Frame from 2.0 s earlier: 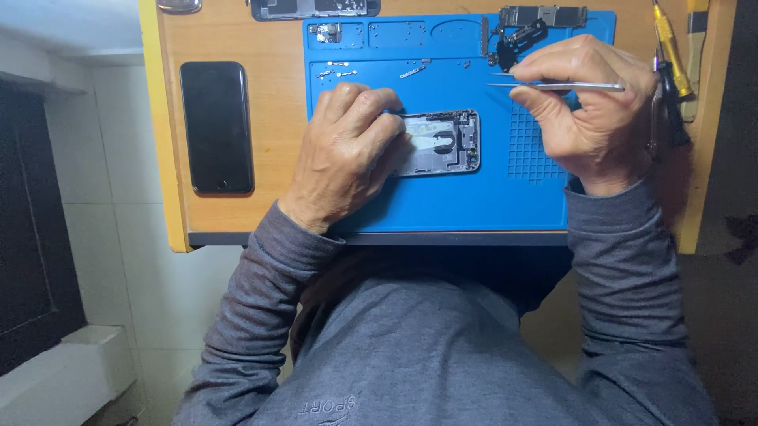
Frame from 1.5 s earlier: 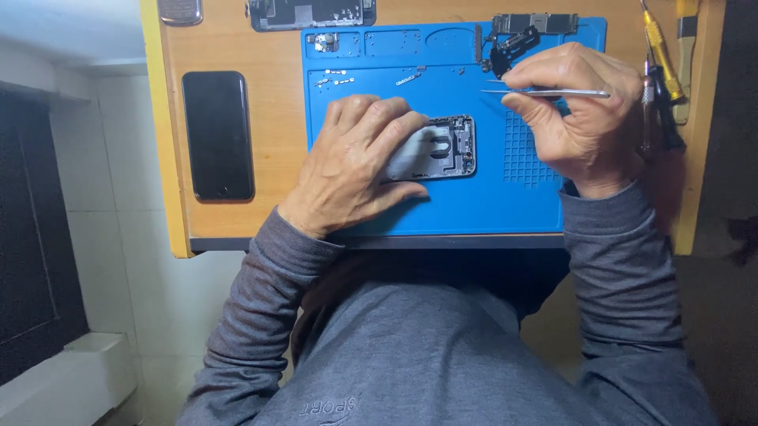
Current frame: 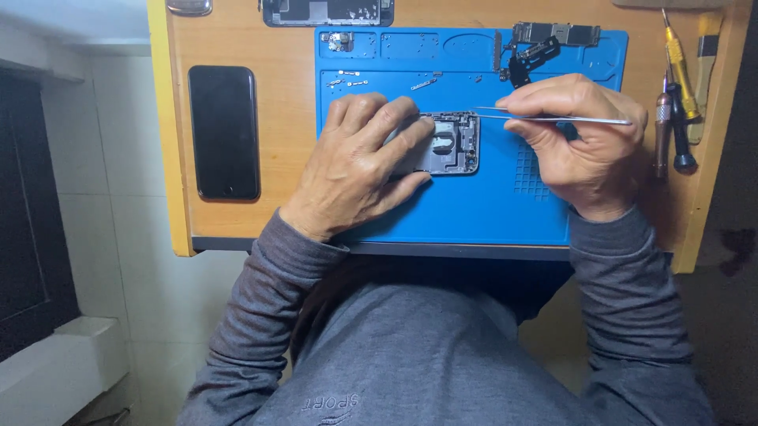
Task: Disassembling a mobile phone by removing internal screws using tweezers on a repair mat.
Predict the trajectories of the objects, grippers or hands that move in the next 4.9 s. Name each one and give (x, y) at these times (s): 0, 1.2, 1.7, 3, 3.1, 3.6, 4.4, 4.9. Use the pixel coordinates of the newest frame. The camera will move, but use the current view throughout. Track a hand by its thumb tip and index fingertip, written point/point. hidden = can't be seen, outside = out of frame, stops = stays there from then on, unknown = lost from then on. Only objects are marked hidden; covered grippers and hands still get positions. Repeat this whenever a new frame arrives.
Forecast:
silver metal tweezers: (553, 118) (511, 117) (512, 118) (510, 114) (508, 115) (508, 116) stops
left hand: (431, 175)/(429, 120) (429, 170)/(426, 120) (431, 171)/(426, 121) (433, 173)/(425, 120) (433, 166)/(426, 125) (425, 105)/(424, 111) (428, 105)/(423, 111) (431, 104)/(424, 111)
right hand: (502, 120)/(512, 102) (464, 117)/(472, 108) (464, 118)/(474, 108) (466, 116)/(474, 106) (465, 116)/(472, 106) (465, 109)/(471, 110) (463, 114)/(468, 116) (464, 114)/(466, 116)

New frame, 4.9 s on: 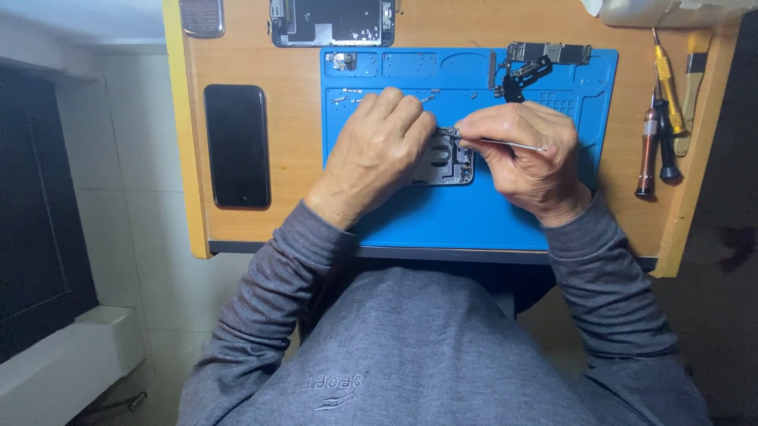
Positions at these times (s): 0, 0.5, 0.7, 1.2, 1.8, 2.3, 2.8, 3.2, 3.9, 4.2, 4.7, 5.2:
silver metal tweezers: (496, 141) (499, 139) (499, 138) (499, 137) (497, 139) (557, 145) (543, 152) stops
left hand: (429, 121)/(422, 127) (421, 124)/(418, 130) (424, 125)/(419, 130) (420, 124)/(419, 131) (424, 122)/(421, 134) (427, 129)/(421, 126) (422, 131)/(428, 133) (426, 135)/(430, 135) (445, 125)/(439, 127) (454, 124)/(449, 126) (455, 121)/(451, 127) (413, 155)/(409, 155)
right hand: (458, 133)/(460, 135) (458, 132)/(463, 130) (459, 131)/(464, 131) (459, 129)/(464, 130) (459, 129)/(464, 133) (516, 134)/(527, 129) (500, 143)/(512, 134) (495, 144)/(508, 135) (500, 143)/(511, 132) (503, 142)/(515, 130) (506, 138)/(518, 131) (499, 141)/(511, 134)

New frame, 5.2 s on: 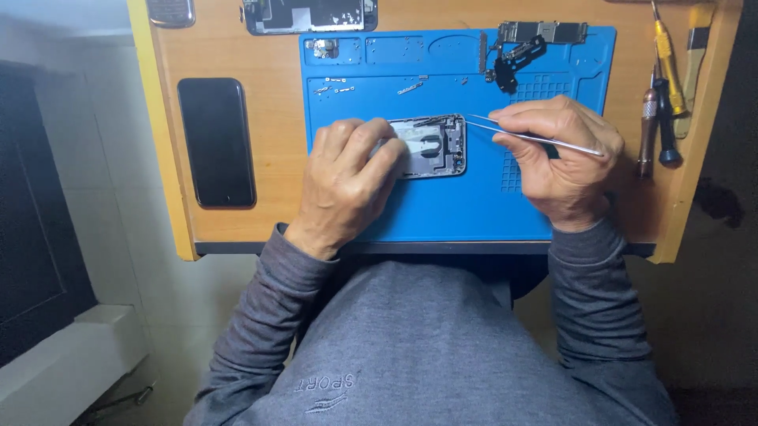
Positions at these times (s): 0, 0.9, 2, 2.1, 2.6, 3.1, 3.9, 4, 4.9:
silver metal tweezers: (534, 137) (525, 140) (523, 141) (521, 141) (509, 140) (515, 141) (522, 143) (524, 144) (529, 142)
left hand: (399, 147)/(395, 147) (408, 147)/(414, 139) (406, 143)/(420, 124) (409, 143)/(421, 122) (411, 145)/(421, 120) (409, 143)/(420, 120) (420, 105)/(418, 112) (418, 105)/(419, 109) (415, 116)/(421, 115)
right hand: (490, 129)/(503, 121) (478, 132)/(491, 124) (476, 133)/(488, 126) (475, 135)/(487, 126) (469, 133)/(476, 128) (469, 135)/(480, 126) (476, 133)/(486, 124) (476, 133)/(487, 126) (481, 135)/(492, 123)

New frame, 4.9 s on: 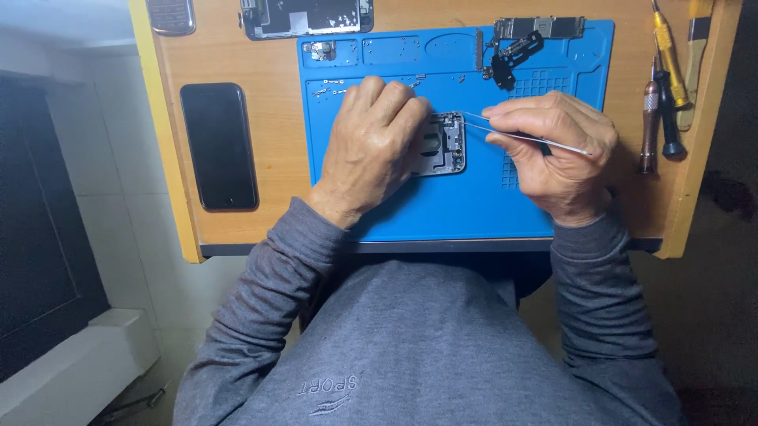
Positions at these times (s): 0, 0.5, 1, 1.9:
silver metal tweezers: (528, 137) (526, 137) (530, 137) (584, 164)
left hand: (414, 114)/(419, 113) (431, 118)/(441, 114) (434, 118)/(434, 120) (438, 106)/(436, 110)
right hand: (480, 131)/(491, 119) (479, 129)/(491, 119) (486, 127)/(497, 117) (548, 145)/(560, 141)

